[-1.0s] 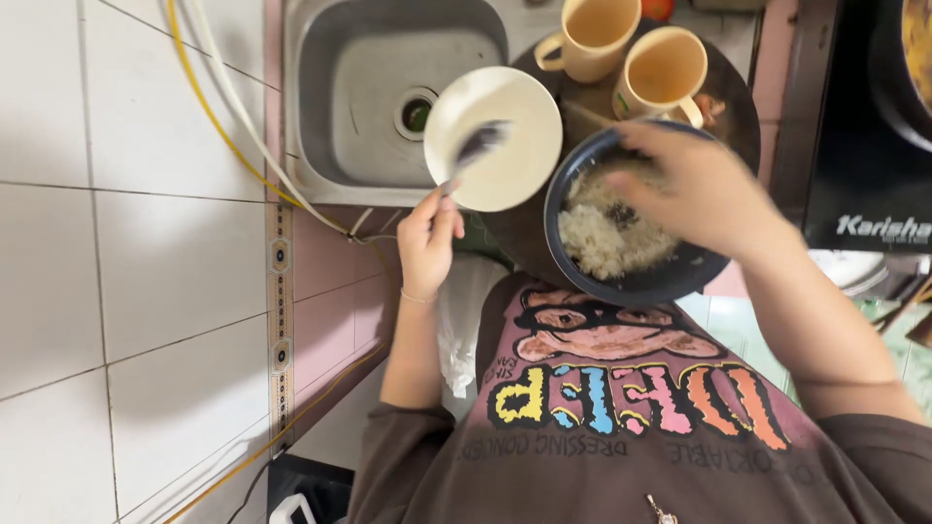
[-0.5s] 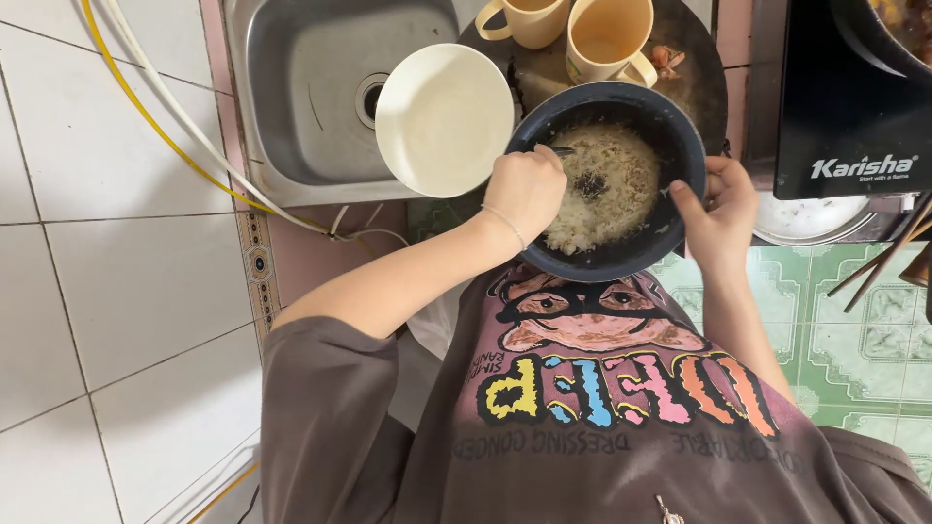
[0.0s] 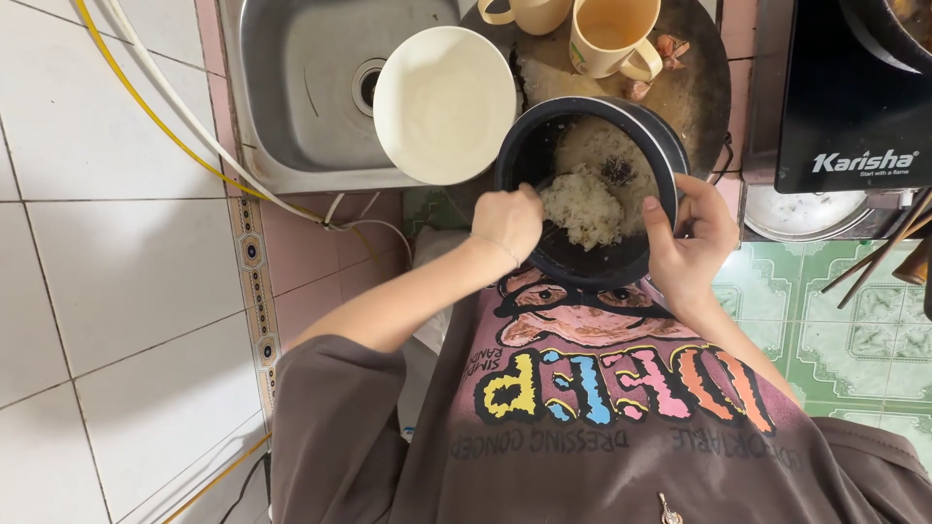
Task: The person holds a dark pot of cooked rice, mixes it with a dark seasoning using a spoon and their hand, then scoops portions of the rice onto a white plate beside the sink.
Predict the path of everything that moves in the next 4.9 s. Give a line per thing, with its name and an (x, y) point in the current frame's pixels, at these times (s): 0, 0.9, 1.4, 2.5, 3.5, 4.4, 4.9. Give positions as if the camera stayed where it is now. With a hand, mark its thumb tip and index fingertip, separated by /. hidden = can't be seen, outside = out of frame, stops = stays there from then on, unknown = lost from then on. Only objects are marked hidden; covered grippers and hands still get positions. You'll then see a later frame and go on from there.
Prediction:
metal spoon: (545, 189) (594, 253) (567, 229) (421, 107) (544, 204) (558, 163) (586, 243)
left hand: (528, 210)/(526, 209) (584, 263)/(593, 251) (557, 243)/(566, 229) (399, 162)/(394, 124) (525, 244)/(525, 203) (530, 195)/(549, 165) (542, 280)/(556, 235)
right hand: (650, 198)/(669, 185) (662, 198)/(683, 186) (685, 187)/(692, 177) (690, 194)/(699, 183) (641, 212)/(658, 201) (657, 214)/(674, 201) (651, 225)/(666, 212)

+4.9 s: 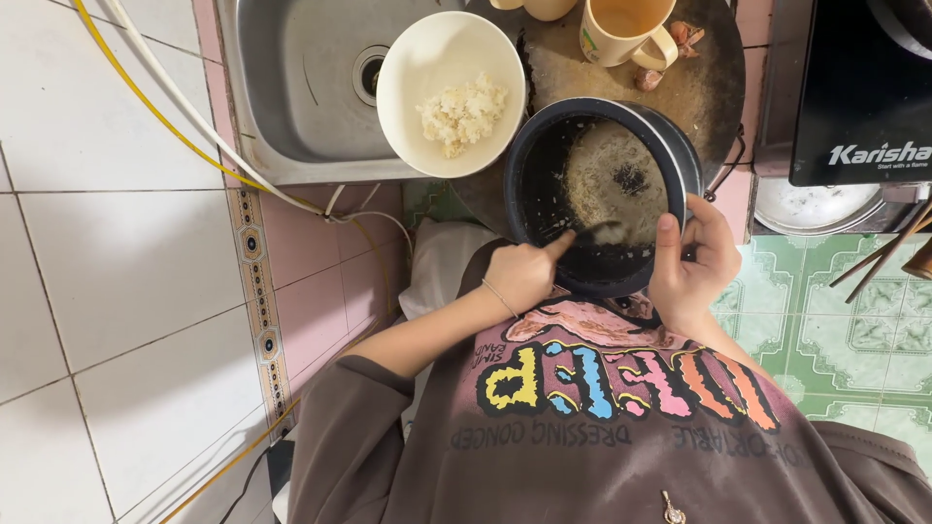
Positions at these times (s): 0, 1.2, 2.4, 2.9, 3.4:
dark rice cooker pot: (603, 195) (618, 192) hidden hidden (889, 161)
metal spoon: (594, 233) (553, 162) (658, 163) stops
white bowl: (451, 95) (451, 95) (477, 135) (663, 157) (655, 150)
left hand: (549, 271)/(564, 225) (518, 192)/(530, 159) (426, 159)/(429, 154) (602, 176)/(597, 170) (619, 180)/(594, 165)
right hand: (666, 214)/(681, 201) (702, 207)/(717, 193) unknown

